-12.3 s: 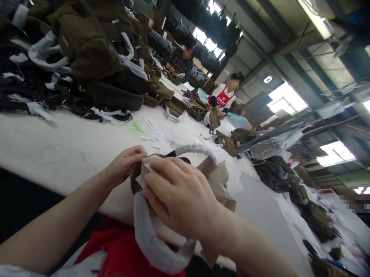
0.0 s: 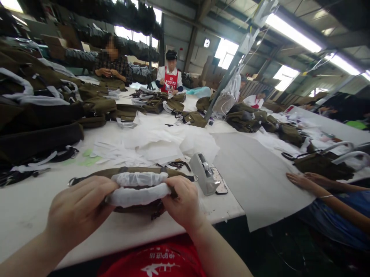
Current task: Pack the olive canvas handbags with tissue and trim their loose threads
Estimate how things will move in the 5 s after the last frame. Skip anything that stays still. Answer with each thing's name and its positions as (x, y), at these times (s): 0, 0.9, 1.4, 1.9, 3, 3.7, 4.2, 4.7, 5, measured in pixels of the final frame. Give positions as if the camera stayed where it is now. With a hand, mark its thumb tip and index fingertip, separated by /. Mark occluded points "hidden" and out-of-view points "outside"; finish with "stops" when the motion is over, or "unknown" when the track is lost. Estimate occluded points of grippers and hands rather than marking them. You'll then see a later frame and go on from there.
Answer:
olive canvas handbag: (136, 196) (141, 210) (130, 207) (119, 205) (125, 205) (123, 210) (124, 218) (123, 214) (121, 213)
white serrated tie strip: hidden hidden hidden hidden (133, 184) (131, 167) (137, 168) (139, 165) (135, 168)
right hand: (161, 191)/(161, 184) (154, 207)/(161, 176) (201, 178)/(197, 173) (175, 170)/(172, 169) (151, 196)/(150, 201) (140, 191)/(127, 188) (126, 160)/(130, 161) (128, 153)/(133, 142) (126, 158)/(128, 164)

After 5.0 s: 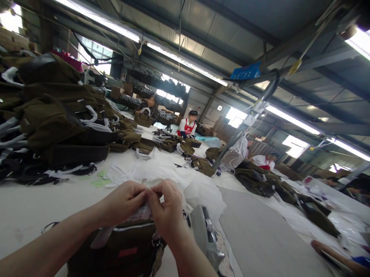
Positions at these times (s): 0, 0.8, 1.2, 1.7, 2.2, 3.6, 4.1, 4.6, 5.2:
olive canvas handbag: (119, 250) (120, 254) (121, 254) (121, 251) (125, 254) (121, 222) stops
white serrated tie strip: (147, 202) (152, 203) (151, 199) (153, 189) (161, 190) (147, 185) stops
left hand: (152, 192)/(141, 206) (155, 196)/(136, 212) (152, 196)/(136, 210) (149, 189)/(154, 196) (162, 204)/(155, 210) outside outside outside outside
right hand: (151, 190)/(150, 196) (161, 175)/(155, 196) (154, 184)/(153, 192) (153, 178)/(151, 185) (165, 188)/(160, 186) (173, 275)/outside outside/(197, 276) outside outside

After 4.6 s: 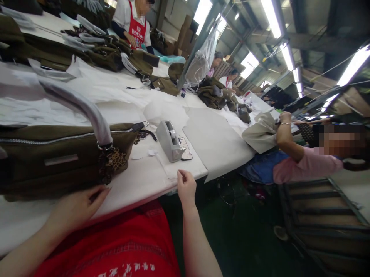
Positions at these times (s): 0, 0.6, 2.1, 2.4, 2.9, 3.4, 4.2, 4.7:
small white paper strip: (142, 154) (142, 154) (132, 182) hidden hidden hidden hidden hidden
left hand: (106, 191)/(104, 190) (165, 190)/(168, 187) (112, 219)/(112, 230) (119, 251)/(118, 258) (121, 210)/(125, 189) (119, 219)/(124, 195) (120, 209)/(118, 223) (117, 203)/(109, 220)
right hand: (180, 173)/(178, 173) (184, 178)/(179, 174) (155, 168)/(155, 169) (160, 156)/(160, 157) (122, 210)/(120, 209) (110, 220)/(110, 217) (153, 183)/(152, 186) (146, 198)/(138, 192)

